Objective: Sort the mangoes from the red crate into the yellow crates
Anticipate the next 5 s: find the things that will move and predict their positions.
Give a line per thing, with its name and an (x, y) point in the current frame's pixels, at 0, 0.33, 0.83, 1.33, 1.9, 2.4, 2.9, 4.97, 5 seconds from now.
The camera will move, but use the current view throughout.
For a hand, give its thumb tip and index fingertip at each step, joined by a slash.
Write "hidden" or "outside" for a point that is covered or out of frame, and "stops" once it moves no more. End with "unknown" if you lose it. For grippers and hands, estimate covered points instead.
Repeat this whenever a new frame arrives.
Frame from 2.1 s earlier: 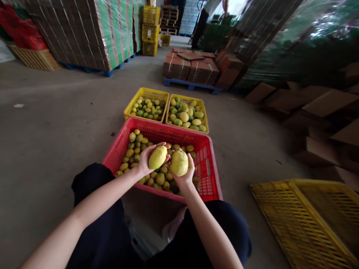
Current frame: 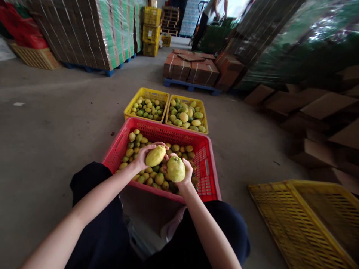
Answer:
oblong yellow mango: (155, 155) (156, 156) (156, 155) (157, 155) (158, 178) (150, 139) hidden hidden hidden
large pale yellow-green mango: (176, 169) (174, 164) (173, 164) (174, 164) (183, 161) (185, 156) (177, 165) (199, 128) (201, 129)
left hand: (155, 146)/(163, 142) (155, 146)/(161, 141) (156, 146)/(163, 141) (157, 145)/(164, 140) (164, 169)/(162, 171) (154, 131)/(156, 134) (152, 149)/(155, 155) (140, 158)/(139, 156) (140, 158)/(140, 156)
right hand: (181, 158)/(173, 155) (182, 154)/(175, 151) (181, 154)/(174, 151) (183, 154)/(175, 151) (193, 157)/(191, 156) (197, 154)/(195, 153) (183, 160)/(181, 162) (194, 123)/(194, 123) (194, 125)/(194, 124)

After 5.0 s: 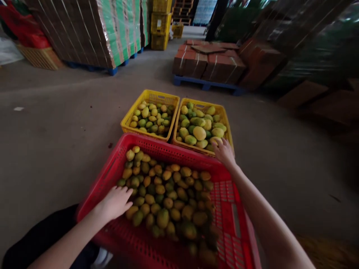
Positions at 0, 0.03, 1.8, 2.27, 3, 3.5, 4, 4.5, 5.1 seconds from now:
bright yellow mango: hidden hidden (207, 231) (207, 233) (190, 228) (193, 241) (192, 242) (191, 241) (190, 234)
round green mango: hidden hidden hidden (149, 181) (159, 214) (162, 234) (162, 231) (162, 229) (160, 221)
left hand: (130, 201)/(132, 192) (131, 201)/(132, 192) (136, 187)/(140, 185) (148, 190)/(145, 180) (165, 234)/(158, 200) (166, 250)/(163, 220) (166, 251)/(165, 215) (167, 251)/(166, 213) (158, 238)/(161, 203)
right hand: (211, 143)/(211, 141) (211, 146)/(211, 144) (213, 232)/(204, 215) (211, 246)/(211, 223) (180, 231)/(197, 218) (189, 240)/(201, 243) (186, 238)/(201, 243) (182, 239)/(200, 237) (179, 250)/(201, 224)

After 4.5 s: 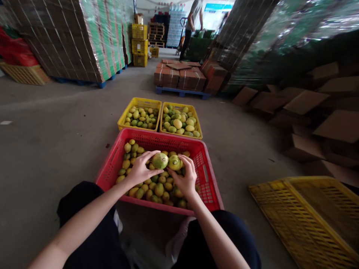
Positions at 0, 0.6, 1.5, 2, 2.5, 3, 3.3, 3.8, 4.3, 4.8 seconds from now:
bright yellow mango: (175, 163) (174, 161) (173, 170) (171, 167) (173, 167) (172, 167) (170, 163) (167, 161) (162, 160) (155, 158)
round green mango: (160, 161) (159, 158) (151, 163) (152, 164) (149, 162) (149, 162) (150, 161) (150, 163) (154, 174) (175, 161)
left hand: (164, 170)/(161, 153) (158, 163)/(158, 151) (151, 150)/(158, 153) (148, 149)/(157, 154) (149, 152)/(153, 151) (149, 154)/(151, 151) (147, 153)/(151, 150) (148, 153)/(153, 151) unknown
right hand: (171, 167)/(178, 157) (170, 169)/(179, 156) (178, 155)/(170, 161) (180, 154)/(169, 154) (177, 156)/(173, 156) (175, 156)/(172, 157) (176, 159)/(173, 155) (169, 158)/(168, 152) (147, 184)/(151, 164) (166, 167)/(176, 152)

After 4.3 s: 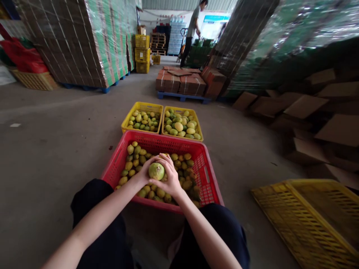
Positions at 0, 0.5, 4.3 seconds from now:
round green mango: (156, 171) (176, 160) hidden
right hand: (150, 181)/(154, 162) (168, 165)/(178, 151) unknown

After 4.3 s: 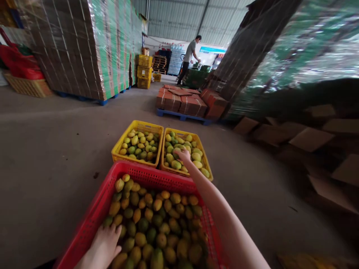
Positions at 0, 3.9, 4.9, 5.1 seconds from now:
small pale yellow mango: hidden (138, 233) (169, 247) (170, 250)
left hand: (118, 248)/(122, 227) (135, 255)/(142, 223) (176, 264)/(171, 234) (174, 264)/(172, 238)

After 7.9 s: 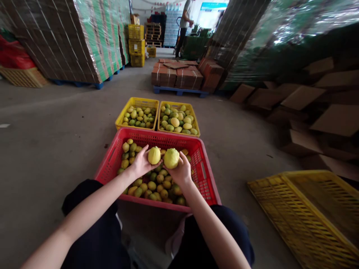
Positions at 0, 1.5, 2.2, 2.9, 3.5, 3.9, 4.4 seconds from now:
small pale yellow mango: (154, 155) (154, 155) (158, 161) (173, 154) (174, 153) (168, 154) (172, 157)
bumpy yellow-green mango: hidden (171, 158) (166, 153) (153, 148) (157, 153) (149, 150) (153, 156)
left hand: (151, 145)/(159, 149) (151, 147)/(160, 154) (157, 153)/(162, 147) (160, 155)/(152, 142) (160, 157)/(157, 146) (145, 141)/(152, 143) (149, 146)/(158, 145)

